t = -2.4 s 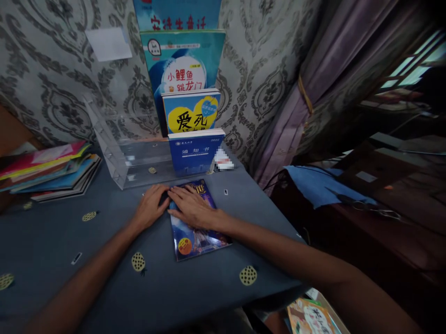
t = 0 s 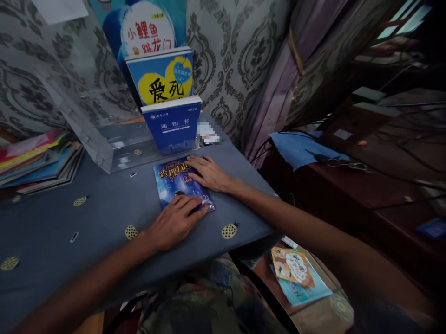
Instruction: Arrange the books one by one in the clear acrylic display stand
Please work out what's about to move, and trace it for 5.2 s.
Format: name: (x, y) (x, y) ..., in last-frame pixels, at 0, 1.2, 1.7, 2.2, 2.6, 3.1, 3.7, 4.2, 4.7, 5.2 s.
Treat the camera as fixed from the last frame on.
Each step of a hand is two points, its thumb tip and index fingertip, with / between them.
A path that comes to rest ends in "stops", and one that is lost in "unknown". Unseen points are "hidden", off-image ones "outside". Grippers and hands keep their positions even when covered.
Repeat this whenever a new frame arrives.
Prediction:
blue-purple paperback with gold title and illustrated character: (183, 188) (179, 190) (170, 192) (162, 191) (165, 190) (165, 190) (168, 191) (167, 190) (165, 190) (168, 193)
left hand: (198, 215)/(211, 207) (161, 235)/(169, 227) (161, 211)/(163, 204) (185, 198)/(177, 192) (181, 190)/(175, 194) (184, 196)/(177, 194) (175, 222)/(174, 202) (175, 214)/(177, 206) (176, 215)/(176, 208) (167, 181)/(163, 168)
right hand: (188, 174)/(183, 163) (206, 236)/(198, 208) (180, 280)/(169, 243) (199, 178)/(190, 181) (217, 157)/(207, 152) (201, 175)/(193, 174) (185, 166)/(179, 163) (186, 178)/(177, 174) (185, 214)/(181, 216) (173, 179)/(171, 164)

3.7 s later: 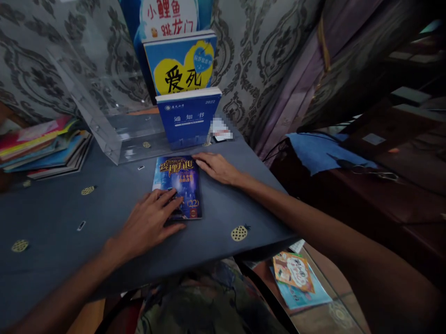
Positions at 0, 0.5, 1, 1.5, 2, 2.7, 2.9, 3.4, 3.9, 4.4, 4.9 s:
blue-purple paperback with gold title and illustrated character: (177, 186) (177, 186) (175, 186) (177, 188) (176, 190) (176, 190) (176, 188) (166, 189) (162, 190) (162, 190) (167, 196)
left hand: (184, 219)/(183, 198) (184, 212)/(187, 203) (185, 213)/(185, 205) (176, 176)/(172, 162) (175, 178)/(173, 164) (169, 172)/(165, 160) (162, 164)/(157, 155) (156, 160)/(159, 159) (192, 192)/(186, 181) (185, 185)/(185, 185) (164, 167)/(159, 168)
right hand: (196, 162)/(189, 158) (198, 175)/(188, 170) (195, 213)/(190, 214) (182, 174)/(181, 159) (181, 180)/(183, 160) (182, 183)/(185, 163) (181, 183)/(185, 162) (186, 162)/(183, 151) (190, 162)/(185, 165) (190, 160)/(185, 164) (189, 160)/(187, 147)

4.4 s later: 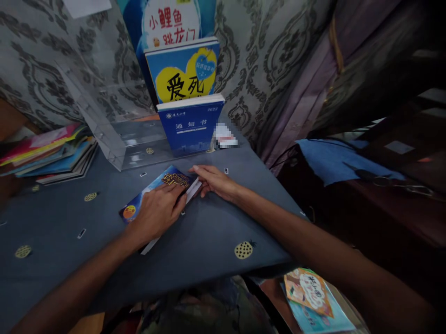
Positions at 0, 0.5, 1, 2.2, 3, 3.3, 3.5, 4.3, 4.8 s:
blue-purple paperback with gold title and illustrated character: (162, 199) (166, 207) (169, 165) (178, 190) (181, 197) (182, 195) (181, 195) (182, 202) (182, 201)
left hand: (185, 195)/(186, 195) (163, 177)/(159, 177) unknown
right hand: (190, 169)/(186, 173) (189, 170)/(187, 156) (196, 175)/(198, 177) (193, 180)/(190, 186) (201, 153)/(195, 167) (207, 146)/(196, 175) (208, 146)/(194, 175) (214, 177)/(211, 167) (225, 187)/(217, 186)

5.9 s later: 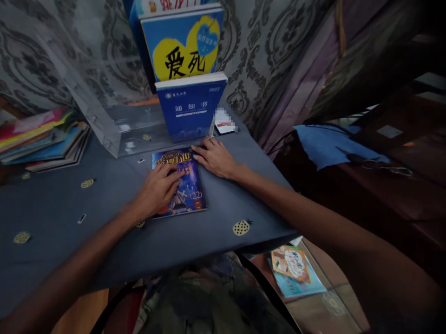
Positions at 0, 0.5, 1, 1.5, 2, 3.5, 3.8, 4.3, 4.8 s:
left hand: (178, 180)/(186, 173) (187, 214)/(203, 209) (197, 215)/(196, 204) (193, 208)/(194, 203) (192, 206)/(197, 201) (185, 160)/(189, 149) (186, 160)/(190, 149) (179, 160)/(181, 154) (161, 162)/(164, 155)
right hand: (193, 156)/(190, 146) (213, 204)/(199, 197) (213, 215)/(200, 206) (216, 213)/(198, 199) (216, 211)/(199, 206) (197, 159)/(186, 156) (196, 159)/(185, 156) (192, 166)/(186, 155) (197, 196)/(193, 181)

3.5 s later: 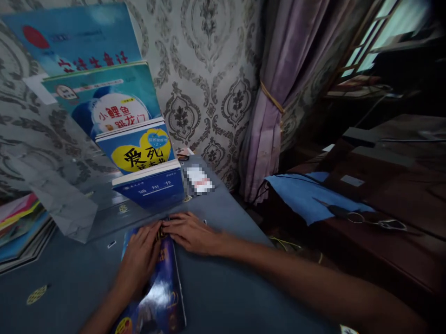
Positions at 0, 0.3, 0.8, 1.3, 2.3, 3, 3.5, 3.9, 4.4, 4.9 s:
blue-purple paperback with gold title and illustrated character: (153, 276) (150, 279) (148, 270) (146, 272) (150, 272) (144, 275) (142, 275) (141, 282) (153, 256) (151, 213)
left hand: (158, 239)/(162, 222) (159, 239)/(163, 222) (151, 239)/(154, 228) (131, 244)/(136, 232) (151, 240)/(160, 225) (148, 240)/(156, 226) (122, 262)/(124, 239) (122, 263)/(127, 253) (125, 246)/(134, 231) (122, 210)/(128, 197)
right hand: (169, 236)/(159, 232) (168, 237)/(158, 232) (165, 246)/(160, 230) (169, 300)/(166, 269) (160, 247)/(159, 224) outside/(159, 250) (167, 332)/(160, 249) (165, 304)/(164, 244) (177, 244)/(177, 225) (173, 205)/(171, 191)

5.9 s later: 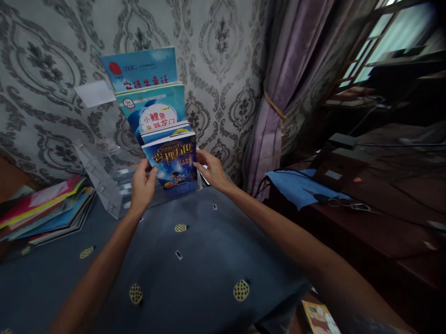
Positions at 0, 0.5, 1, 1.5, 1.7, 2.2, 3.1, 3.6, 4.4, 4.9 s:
blue-purple paperback with gold title and illustrated character: (174, 164) (178, 176) stops
left hand: (158, 166)/(159, 164) (161, 175)/(155, 165) (161, 178)/(156, 165) (159, 178)/(158, 167) (158, 177)/(159, 168) (160, 180)/(158, 169) (160, 180)/(158, 169) (162, 178)/(155, 164) (163, 177)/(155, 164) (166, 176)/(156, 161)
right hand: (193, 163)/(190, 152) (196, 174)/(192, 166) (197, 173)/(192, 165) (198, 176)/(191, 169) (197, 177)/(191, 169) (196, 177)/(192, 164) (195, 177)/(193, 166) unknown

